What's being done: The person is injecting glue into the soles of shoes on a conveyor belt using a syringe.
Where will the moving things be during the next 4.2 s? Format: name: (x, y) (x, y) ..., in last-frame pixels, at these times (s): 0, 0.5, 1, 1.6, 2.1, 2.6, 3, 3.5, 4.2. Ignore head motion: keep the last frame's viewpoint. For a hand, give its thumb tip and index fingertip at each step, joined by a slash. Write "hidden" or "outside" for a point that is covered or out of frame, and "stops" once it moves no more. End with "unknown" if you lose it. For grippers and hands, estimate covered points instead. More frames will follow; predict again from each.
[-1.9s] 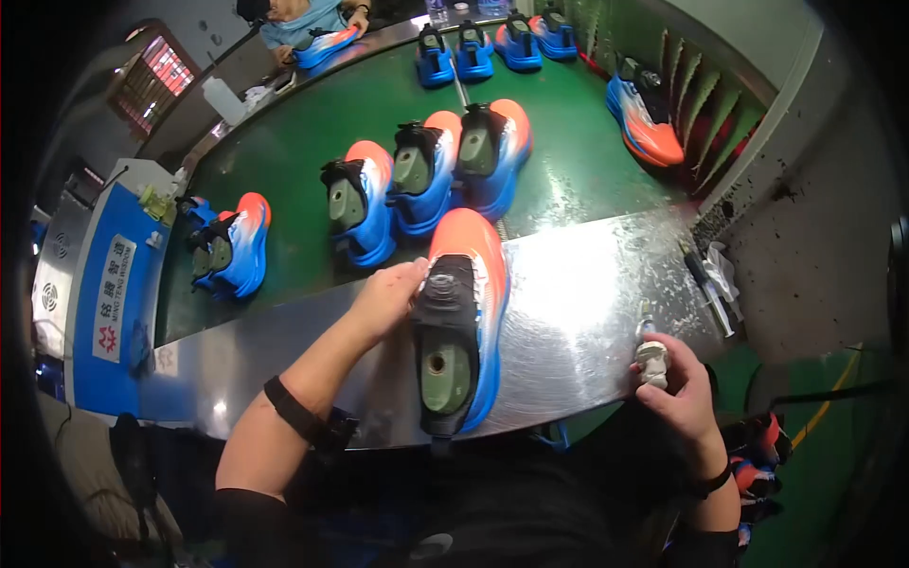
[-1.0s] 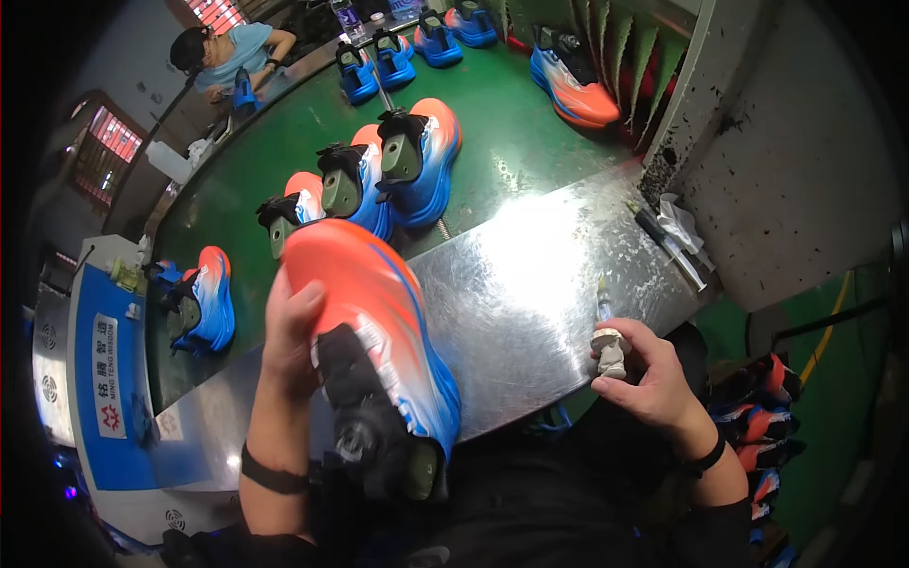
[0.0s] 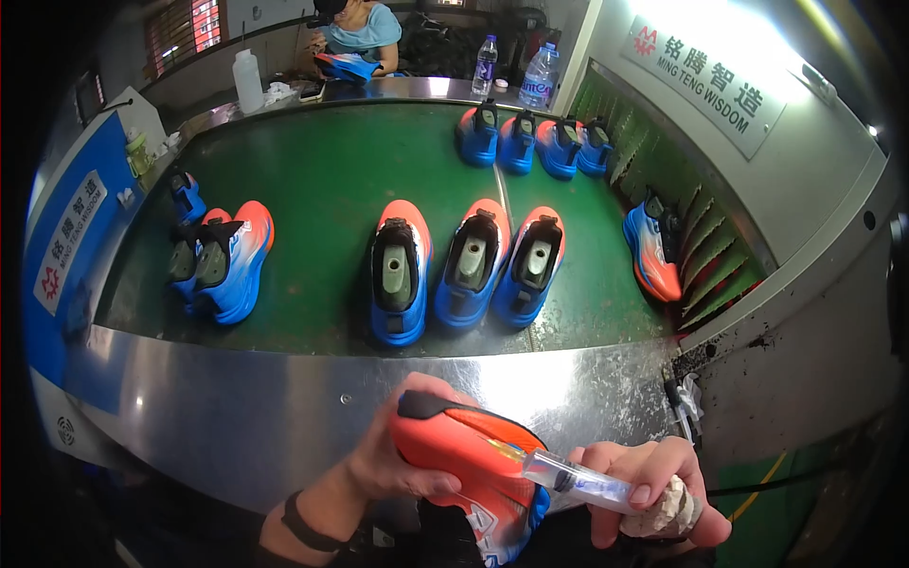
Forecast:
orange and blue sneaker: (476, 476) (473, 476) (484, 489) (469, 467) (476, 477) (476, 478) (471, 467) (463, 459) (411, 469)
clear glue syringe with wrapped grip: (589, 484) (620, 457) (655, 445) (655, 460) (578, 483) (569, 484) (580, 481) (578, 491) (572, 517)
left hand: (458, 495)/(449, 393) (464, 512)/(455, 409) (427, 455)/(432, 369) (431, 455)/(426, 371) (473, 508)/(461, 407) (468, 509)/(457, 406) (453, 486)/(442, 386) (434, 438)/(416, 347) (343, 366)/(353, 344)
right hand: (730, 521)/(638, 502) (684, 548)/(643, 480) (637, 482)/(653, 443) (691, 537)/(675, 470) (717, 523)/(631, 503) (710, 533)/(611, 509) (699, 533)/(614, 508) (673, 545)/(608, 515) (628, 564)/(586, 532)

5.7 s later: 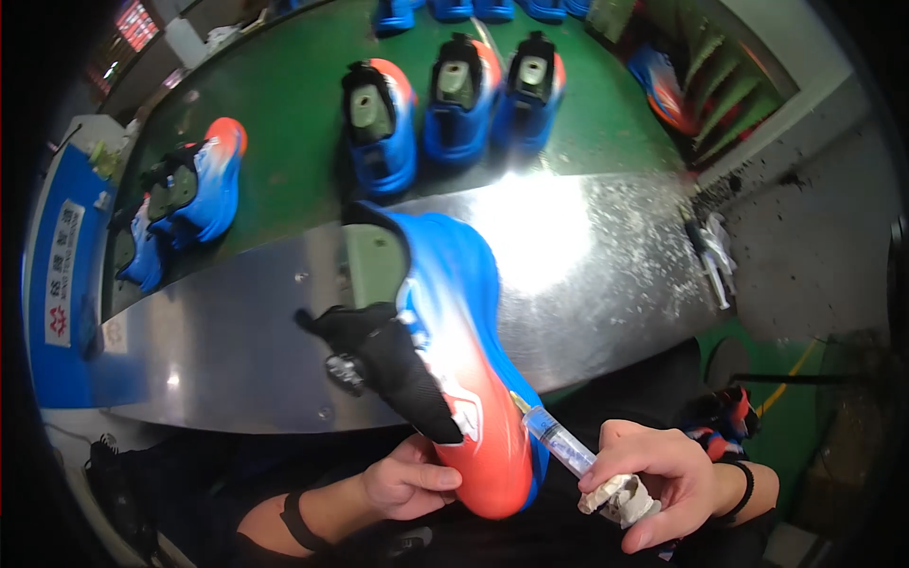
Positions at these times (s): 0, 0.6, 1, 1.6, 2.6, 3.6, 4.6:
orange and blue sneaker: (433, 355) (532, 345) (546, 336) (543, 319) (532, 341) (531, 311) (618, 40)
orange and blue sneaker: (530, 94) (530, 94) (530, 94) (530, 94) (530, 94) (530, 94) (553, 87)
clear glue syringe with wrapped grip: (565, 447) (673, 449) (658, 448) (605, 464) (683, 407) (700, 343) (673, 338)
left hand: (453, 482)/(483, 427) (551, 409)/(584, 388) (559, 388)/(589, 368) (548, 378)/(589, 370) (516, 414)/(560, 387) (451, 451)/(448, 348) (543, 97)/(549, 128)
right hand: (624, 553)/(586, 476) (686, 563)/(677, 502) (649, 557)/(663, 496) (582, 506)/(592, 494) (629, 530)/(691, 469) (682, 419)/(688, 359) (637, 398)/(666, 352)

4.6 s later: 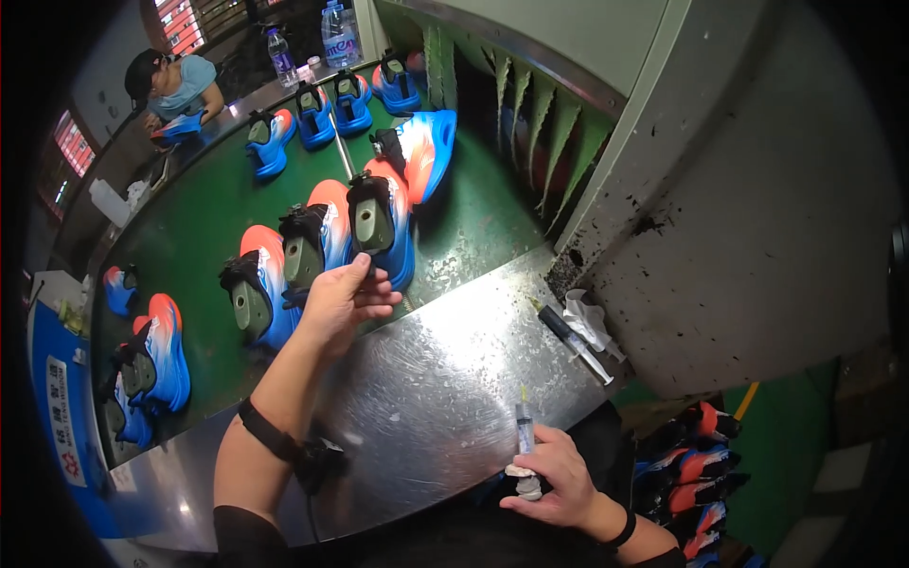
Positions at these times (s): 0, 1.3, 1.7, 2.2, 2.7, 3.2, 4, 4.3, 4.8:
orange and blue sneaker: (419, 153) (448, 153) (491, 145) stops
orange and blue sneaker: (381, 224) (333, 427) (333, 427) (345, 431) (348, 432) (332, 455) (332, 455) (332, 455) (342, 424)
orange and blue sneaker: (315, 239) (315, 239) (315, 239) (275, 269) (258, 297) stops
orange and blue sneaker: (259, 287) (259, 287) (259, 287) (240, 315) (216, 333) stops
clear glue syringe with wrapped grip: (525, 443) (432, 412) (432, 412) (432, 412) (432, 412) hidden hidden (470, 417) (468, 395)
left hand: (360, 253)/(375, 279) (300, 431)/(297, 394) (298, 525)/(301, 426) (364, 524)/(290, 456) (358, 519)/(318, 464) (401, 564)/(360, 468) (431, 549)/(406, 471) (249, 465)/(238, 432) (341, 339)/(352, 330)
right hand: (503, 498)/(516, 460) (460, 179)/(498, 145) (369, 217)/(402, 195) (266, 290)/(285, 249) (241, 257)/(283, 234) (298, 156)/(158, 247) (244, 404)/(256, 388) (472, 426)/(473, 415) (516, 429)/(481, 400)

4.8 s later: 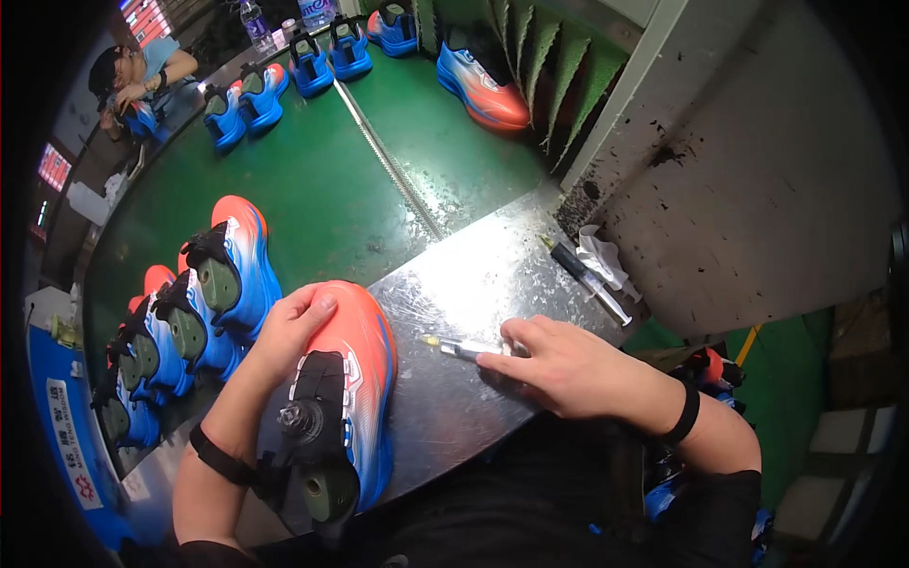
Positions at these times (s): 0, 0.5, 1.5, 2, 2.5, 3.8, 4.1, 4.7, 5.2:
orange and blue sneaker: (341, 398) (294, 442) (298, 468) (301, 476) (284, 468) (294, 480) (295, 477) (331, 469) (331, 465)
clear glue syringe with wrapped grip: (476, 351) (506, 348) (245, 497) (230, 507) (266, 496) (419, 486) (390, 484) (376, 510) (471, 567)
left hand: (330, 303)/(342, 291) (234, 387)/(224, 319) (259, 501)/(219, 422) (268, 511)/(220, 437) (245, 497)/(210, 417) (201, 457)/(209, 433) (241, 514)/(243, 492) (341, 562)/(346, 507) (396, 540)/(402, 499)
right hand: (533, 385)/(493, 356) (526, 412)/(502, 366) outside/(238, 532) outside/(232, 544) outside/(280, 533) (484, 545)/(434, 506) (432, 551)/(398, 510) outside/(386, 533) outside

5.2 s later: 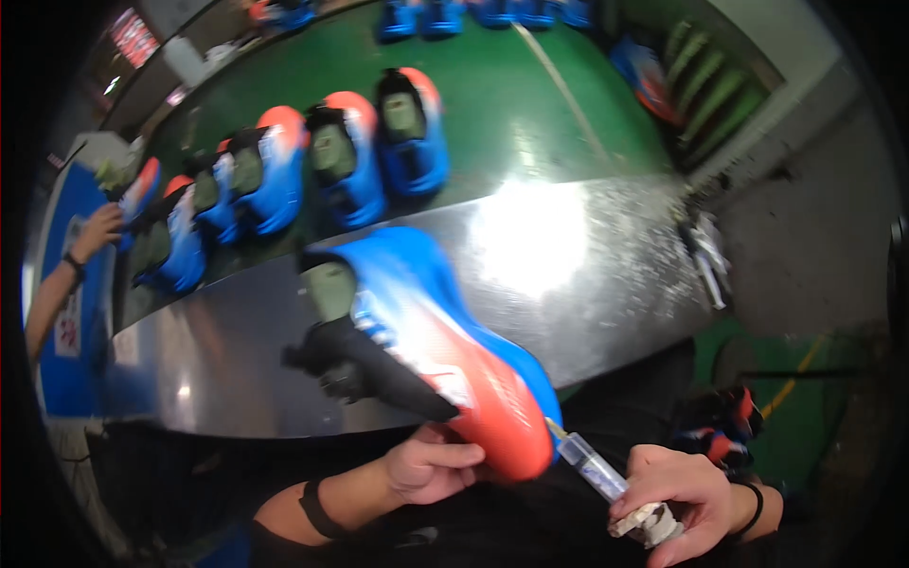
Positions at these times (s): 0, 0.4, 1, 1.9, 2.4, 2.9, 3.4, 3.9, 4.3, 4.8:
orange and blue sneaker: (423, 352) (440, 344) (444, 338) (438, 337) (508, 158) (602, 88) stops
orange and blue sneaker: (412, 131) (412, 131) (412, 131) (412, 131) (412, 131) (412, 131) (493, 248) (440, 294) (458, 298) (444, 319)
clear glue syringe with wrapped grip: (599, 474) (643, 456) (616, 454) (631, 401) (626, 270) (603, 265) (623, 288) (657, 299) (647, 332) (599, 299)
left hand: (475, 455)/(498, 407) (516, 409)/(546, 383) (516, 384)/(545, 366) (458, 428)/(499, 412) (505, 220)/(499, 193) (369, 153)/(388, 140) (442, 363)/(446, 390) (366, 214)/(375, 214) (417, 209)/(414, 184) (405, 313)/(399, 211)
right hand: outside/(618, 522) outside/(650, 506) (602, 543)/(613, 495) (606, 473)/(626, 439) (596, 337)/(614, 293) (578, 337)/(600, 292) (602, 346)/(618, 307) (634, 354)/(649, 304) (628, 385)/(642, 338) (780, 362)/(671, 322)

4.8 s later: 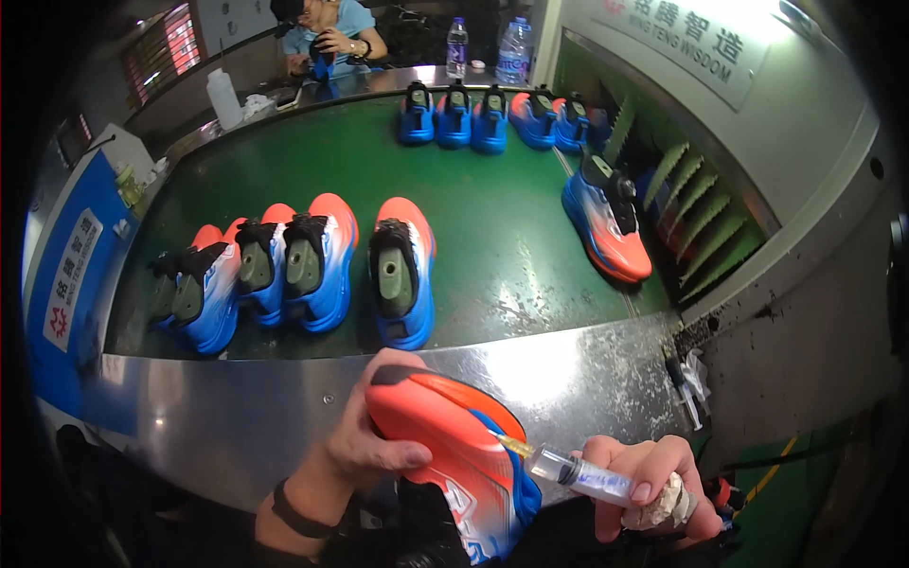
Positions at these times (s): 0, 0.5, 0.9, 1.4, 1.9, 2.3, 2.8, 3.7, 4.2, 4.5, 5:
orange and blue sneaker: (454, 461) (455, 476) (449, 476) (436, 464) (422, 457) (388, 474) (381, 472) (457, 475) (454, 475) (466, 471) (494, 471)
clear glue syringe with wrapped grip: (588, 479) (527, 484) (527, 479) (553, 479) (551, 514) (555, 520) (530, 516) (537, 501) (576, 551) (616, 556) (635, 551)
left hand: (428, 466)/(424, 368) (436, 504)/(429, 406) (432, 497)/(425, 397) (414, 460)/(408, 361) (375, 404)/(388, 347) (308, 390)/(316, 357) (299, 452)/(297, 438) outside/(432, 519) (475, 567)/(504, 532) (517, 550)/(546, 535) (540, 519)/(564, 500)
right hand: (719, 518)/(639, 497) (687, 544)/(580, 514) (693, 537)/(576, 512) (667, 538)/(590, 510) (635, 565)/(577, 539) outside/(575, 542) outside/(545, 546) outside/(547, 529) outside outside outside

